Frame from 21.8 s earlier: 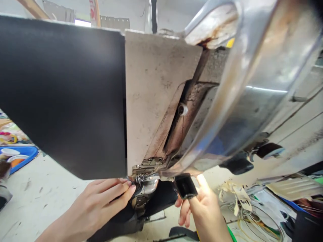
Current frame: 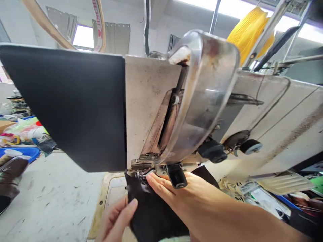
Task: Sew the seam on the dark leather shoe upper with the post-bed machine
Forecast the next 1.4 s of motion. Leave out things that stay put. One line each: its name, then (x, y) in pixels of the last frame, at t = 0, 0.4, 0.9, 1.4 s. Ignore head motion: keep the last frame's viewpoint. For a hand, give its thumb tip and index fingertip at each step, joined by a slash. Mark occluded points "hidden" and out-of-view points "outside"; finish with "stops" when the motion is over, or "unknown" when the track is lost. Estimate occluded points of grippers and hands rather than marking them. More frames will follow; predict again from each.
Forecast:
dark leather shoe upper: (154, 212) (146, 211) (149, 208) (149, 206)
left hand: (136, 202)/(139, 200) (136, 177)/(132, 177) (142, 180)/(136, 177) (141, 181)/(137, 177)
right hand: (167, 234)/(149, 179) (157, 201)/(146, 186) (162, 225)/(144, 181) (164, 205)/(146, 182)

